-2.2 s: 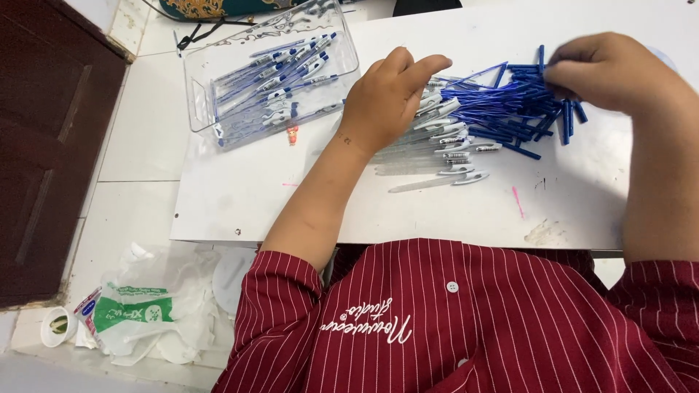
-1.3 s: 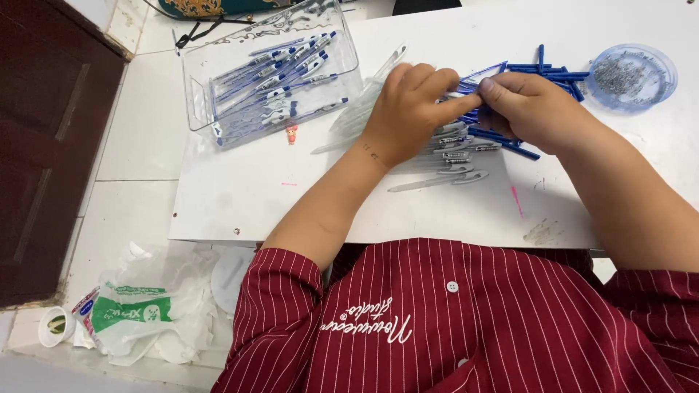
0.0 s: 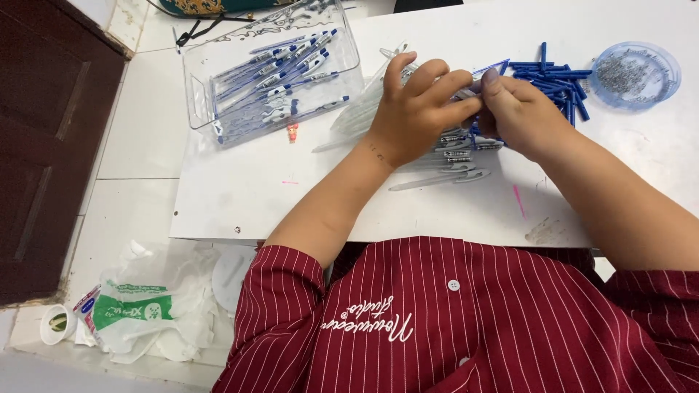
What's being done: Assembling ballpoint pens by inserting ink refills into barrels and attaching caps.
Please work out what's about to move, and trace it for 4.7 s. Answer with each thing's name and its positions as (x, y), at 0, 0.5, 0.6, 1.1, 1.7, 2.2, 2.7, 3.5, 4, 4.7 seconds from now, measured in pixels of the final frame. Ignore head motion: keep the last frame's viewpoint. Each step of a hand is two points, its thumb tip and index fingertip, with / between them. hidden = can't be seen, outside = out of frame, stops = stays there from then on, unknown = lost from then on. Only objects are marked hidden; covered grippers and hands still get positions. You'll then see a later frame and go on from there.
clear pen barrel with white clip: (459, 94) (432, 97) hidden hidden hidden hidden hidden hidden hidden hidden
clear pen with white clip: hidden hidden hidden hidden hidden (323, 45) (409, 104) (432, 99) (438, 100) (439, 94)
left hand: (459, 89)/(473, 102) (446, 99)/(465, 89) (450, 102)/(458, 91) (352, 42)/(329, 75) (352, 41)/(323, 85) (359, 34)/(337, 24) (467, 129)/(477, 43) (482, 102)/(474, 87) (467, 101)/(470, 87) (450, 103)/(483, 80)
right hand: (488, 70)/(483, 113) (542, 39)/(539, 54) (576, 26)/(578, 47) (596, 34)/(612, 55) (583, 33)/(599, 56) (568, 22)/outside (464, 114)/(465, 109) (488, 105)/(498, 116) (489, 96)/(488, 118) (498, 84)/(497, 117)

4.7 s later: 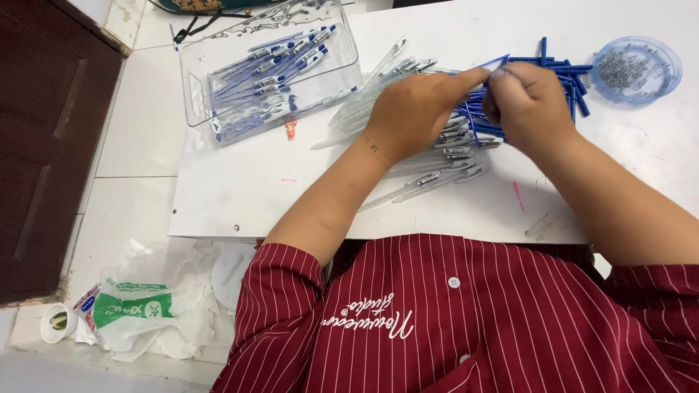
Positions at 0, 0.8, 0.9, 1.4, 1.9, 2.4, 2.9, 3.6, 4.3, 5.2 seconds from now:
clear pen with white clip: (437, 90) (425, 87) (424, 86) (424, 83) (418, 85) (441, 93) (431, 99) hidden hidden hidden
left hand: (449, 98)/(482, 75) (425, 90)/(465, 66) (427, 89)/(468, 69) (428, 88)/(469, 71) (421, 80)/(459, 48) (467, 87)/(481, 100) (445, 105)/(458, 94) (346, 37)/(320, 61) (351, 40)/(312, 85) (473, 134)/(469, 69)
right hand: (497, 78)/(496, 112) (572, 63)/(584, 95) (558, 49)/(575, 89) (514, 61)/(515, 71) (511, 68)/(517, 61) (491, 63)/(476, 105) (548, 26)/(544, 53) (601, 14)/(614, 38) (584, 17)/(613, 55) (465, 119)/(469, 114)

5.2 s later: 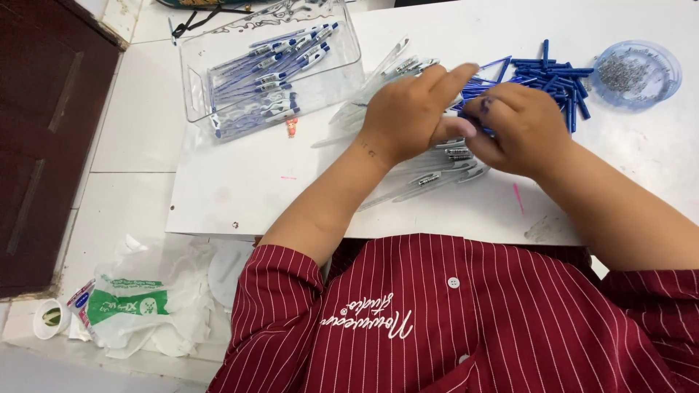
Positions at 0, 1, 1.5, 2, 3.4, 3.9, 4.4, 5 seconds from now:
clear pen with white clip: (410, 110) (401, 83) (417, 97) (429, 93) (386, 78) (441, 101) (396, 93) hidden
left hand: (475, 134)/(472, 69) (435, 74)/(432, 73) (461, 99)/(454, 94) (461, 81)/(473, 86) (434, 76)/(436, 64) (469, 94)/(471, 115) (434, 95)/(429, 84) (318, 37)/(291, 73)
right hand: (467, 119)/(471, 114) (554, 58)/(548, 88) (499, 78)/(502, 88) (470, 104)/(464, 108) (532, 74)/(530, 72) (491, 73)/(491, 131) (569, 14)/(562, 53) (584, 17)/(612, 64)

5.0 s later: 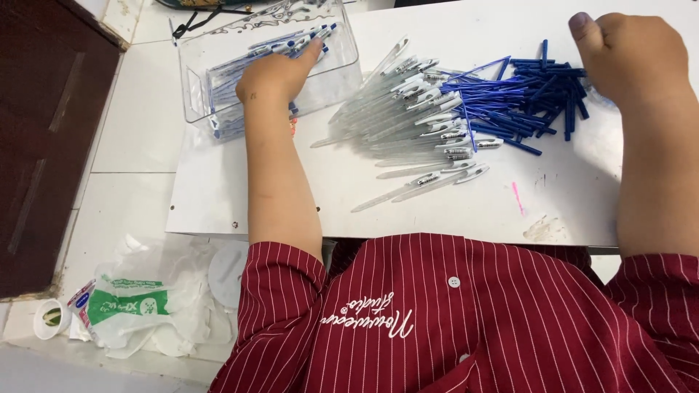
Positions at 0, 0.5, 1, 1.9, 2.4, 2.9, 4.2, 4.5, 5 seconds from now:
clear pen with white clip: hidden hidden (387, 77) (427, 90) (406, 86) (415, 91) (437, 95) (438, 98) (399, 94)
blue plastic pen plunger: hidden hidden (455, 86) (481, 81) (525, 51) hidden hidden hidden hidden
left hand: (318, 37)/(291, 73) (330, 43)/(309, 97) (451, 110)/(456, 14) (457, 92)/(466, 83) (430, 84)/(460, 65) (437, 84)/(472, 76) (469, 89)/(479, 101) (467, 87)/(487, 97) (439, 98)/(440, 81)
right hand: (584, 16)/(612, 63) (566, 25)/(601, 69) (464, 109)/(466, 79) (489, 82)/(490, 80) (561, 43)/(549, 58) (534, 42)/(543, 88) (496, 64)/(477, 102) (493, 66)/(492, 108) (594, 6)/(589, 30)

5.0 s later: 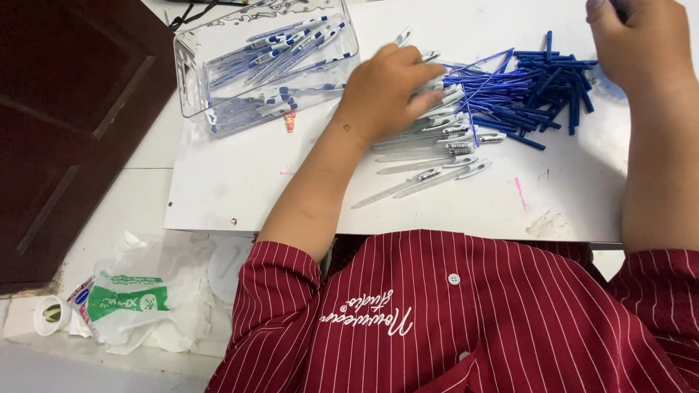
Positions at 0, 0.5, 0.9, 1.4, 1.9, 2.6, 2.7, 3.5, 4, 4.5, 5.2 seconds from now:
clear pen with white clip: hidden hidden hidden (375, 45) (421, 87) (401, 78) (403, 77) (391, 72) (409, 80) (414, 81) (368, 208)
left hand: (439, 92)/(441, 74) (343, 28)/(324, 75) (344, 29)/(306, 74) (409, 46)/(409, 33) (457, 89)/(456, 83) (424, 77)/(450, 59) (432, 74)/(460, 61) (408, 67)/(458, 58) (452, 73)/(472, 79) (448, 82)/(474, 79) (342, 30)/(314, 52)
right hand: outside/(592, 21) (585, 11)/(586, 40) (583, 2)/(593, 54) (507, 61)/(503, 43) (484, 80)/(484, 93) (533, 58)/(555, 85) (529, 44)/(544, 75) (507, 67)/(506, 73) (504, 56)/(484, 71) (499, 50)/(494, 95) (598, 0)/(620, 49)

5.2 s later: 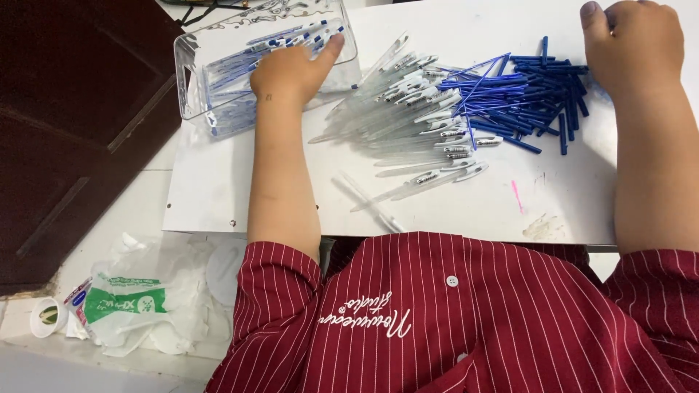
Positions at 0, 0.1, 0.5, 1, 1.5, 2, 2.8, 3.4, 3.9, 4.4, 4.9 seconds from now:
clear pen with white clip: hidden hidden hidden (336, 40) (422, 87) (426, 84) (414, 85) (420, 85) (392, 70) (426, 67) (420, 77)
left hand: (342, 33)/(314, 55) (341, 34)/(309, 89) (341, 34)/(317, 100) (373, 32)/(348, 39) (456, 87)/(453, 77) (424, 93)/(483, 67) (437, 82)/(475, 84) (432, 84)/(482, 79) (394, 63)/(445, 48) (450, 72)/(469, 91) (439, 78)/(470, 76)
right hand: (593, 6)/(615, 53) (589, 8)/(614, 56) (580, 13)/(607, 63) (536, 36)/(539, 19) (490, 79)/(488, 77) (502, 60)/(505, 70) (508, 54)/(489, 85) (495, 67)/(494, 86) (503, 70)/(497, 75) (491, 62)/(478, 94) (503, 46)/(487, 82)

